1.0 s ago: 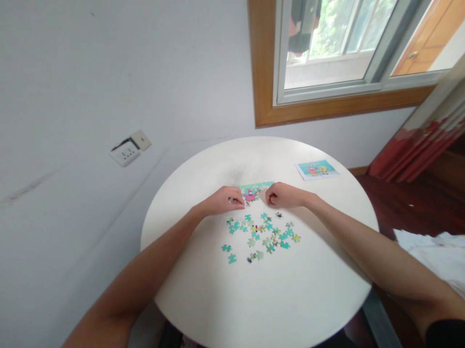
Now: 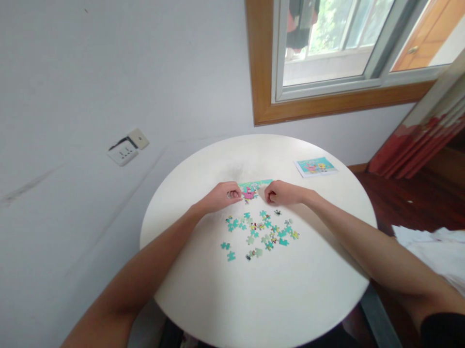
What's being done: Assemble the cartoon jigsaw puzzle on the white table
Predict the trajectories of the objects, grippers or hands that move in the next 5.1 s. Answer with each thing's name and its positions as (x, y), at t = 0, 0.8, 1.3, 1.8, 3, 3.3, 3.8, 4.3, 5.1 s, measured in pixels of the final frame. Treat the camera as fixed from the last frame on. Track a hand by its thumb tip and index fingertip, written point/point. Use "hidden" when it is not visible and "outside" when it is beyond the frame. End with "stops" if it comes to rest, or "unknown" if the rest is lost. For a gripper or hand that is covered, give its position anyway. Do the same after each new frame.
yellow and pink patterned puzzle piece: (261, 226) (261, 226) (261, 226) (261, 226) (261, 226) (259, 224) (256, 192) (249, 194) (249, 200)
left hand: (242, 199)/(240, 199) (240, 193)/(242, 195) (242, 194)/(242, 196) (243, 203)/(241, 205) (244, 201)/(242, 204) (244, 200)/(242, 203) (247, 196)/(247, 196) (250, 197)/(249, 193) (241, 201)/(248, 203)
right hand: (276, 199)/(271, 206) (280, 198)/(276, 204) (280, 197)/(276, 204) (280, 198)/(275, 204) (263, 229)/(261, 226) (266, 227)/(262, 228) (257, 189)/(258, 191) (251, 193)/(252, 196) (253, 198)/(254, 202)

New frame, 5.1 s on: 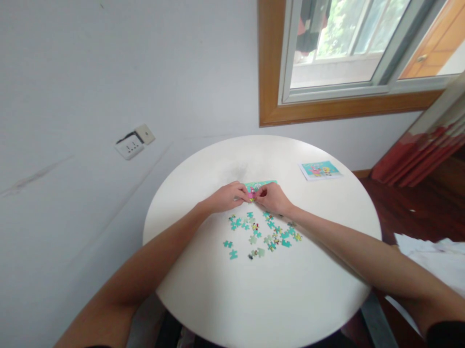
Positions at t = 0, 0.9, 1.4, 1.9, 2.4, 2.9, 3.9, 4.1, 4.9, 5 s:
pale green patterned puzzle piece: (291, 224) (291, 224) (291, 224) (291, 224) (291, 224) (291, 224) (291, 224) (291, 224) (289, 207) (288, 205)
right hand: (257, 198)/(257, 202) (271, 180)/(271, 186) (273, 179)/(274, 185) (276, 187)/(277, 193) (276, 187)/(277, 193) (276, 187)/(276, 193) (283, 215)/(284, 212) (293, 219)/(291, 214) (298, 206)/(290, 207) (297, 205)/(289, 207)

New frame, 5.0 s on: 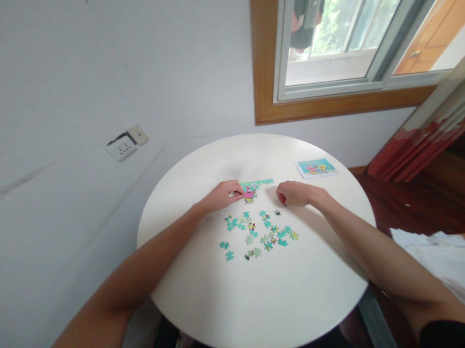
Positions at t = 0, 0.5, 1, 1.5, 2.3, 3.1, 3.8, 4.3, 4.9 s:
pale green patterned puzzle piece: (284, 204) (276, 192) (277, 192) (260, 196) (254, 198) stops
left hand: (245, 197)/(246, 197) (245, 197)/(247, 197) (245, 197)/(246, 198) (247, 203)/(252, 201) (247, 204)/(253, 202) (251, 204)/(258, 201) (242, 196)/(245, 196) stops
right hand: (294, 204)/(285, 206) (275, 195)/(277, 196) (280, 200)/(275, 199) (263, 203)/(263, 201) (259, 201)/(254, 201) (266, 181)/(266, 185) (268, 181)/(267, 185) (269, 184)/(267, 188) (269, 189)/(268, 191)

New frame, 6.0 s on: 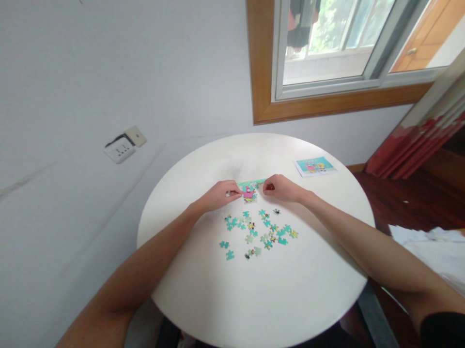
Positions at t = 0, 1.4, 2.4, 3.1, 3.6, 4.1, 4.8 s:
black and white patterned puzzle piece: (277, 212) (277, 212) (263, 203) (257, 198) stops
left hand: (242, 195)/(242, 197) (242, 196)/(242, 198) (243, 197)/(245, 198) (249, 205)/(255, 202) (250, 203)/(259, 199) (251, 200)/(258, 195) (236, 185)/(240, 181)
right hand: (268, 193)/(266, 196) (274, 194)/(271, 197) (267, 204)/(266, 204) (261, 196)/(259, 200) (266, 190)/(265, 194) (267, 187)/(268, 192) (273, 178)/(270, 182)

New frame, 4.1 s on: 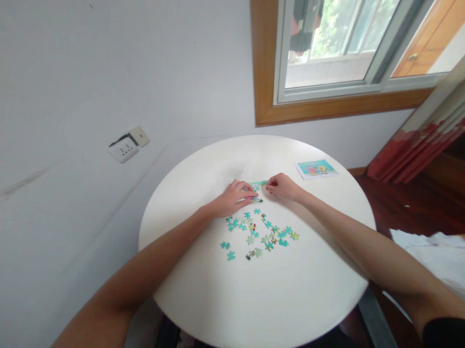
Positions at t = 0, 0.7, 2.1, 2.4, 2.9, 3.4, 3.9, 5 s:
turquoise and yellow puzzle piece: (275, 230) (275, 230) (275, 230) (275, 230) (274, 224) (269, 206) (260, 188) (260, 189)
left hand: (252, 201)/(260, 197) (238, 186)/(241, 182) (238, 190)/(239, 191) (237, 190)/(238, 192) (238, 190)/(238, 192) (243, 193)/(244, 194) (251, 200)/(258, 197) (251, 201)/(258, 198)
right hand: (268, 188)/(269, 193) (275, 180)/(272, 183) (271, 201)/(266, 204) (274, 214)/(273, 217) (282, 224)/(279, 224) (276, 209)/(274, 210) (262, 189)/(261, 191) (268, 188)/(259, 189)

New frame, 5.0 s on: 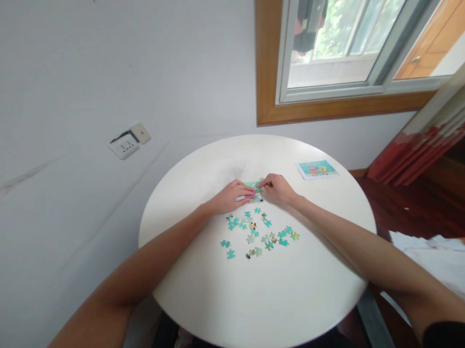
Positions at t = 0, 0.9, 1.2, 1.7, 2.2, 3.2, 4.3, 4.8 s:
yellow-green patterned puzzle piece: (273, 238) (273, 238) (273, 238) (273, 238) (273, 236) (276, 207) (265, 189) (264, 188)
right hand: (268, 187)/(259, 188) (270, 188)/(260, 190) (266, 188)/(258, 191) (279, 245)/(275, 233) (277, 245)/(275, 234) (277, 210)/(279, 204) (264, 188)/(263, 189) (264, 188)/(263, 188)

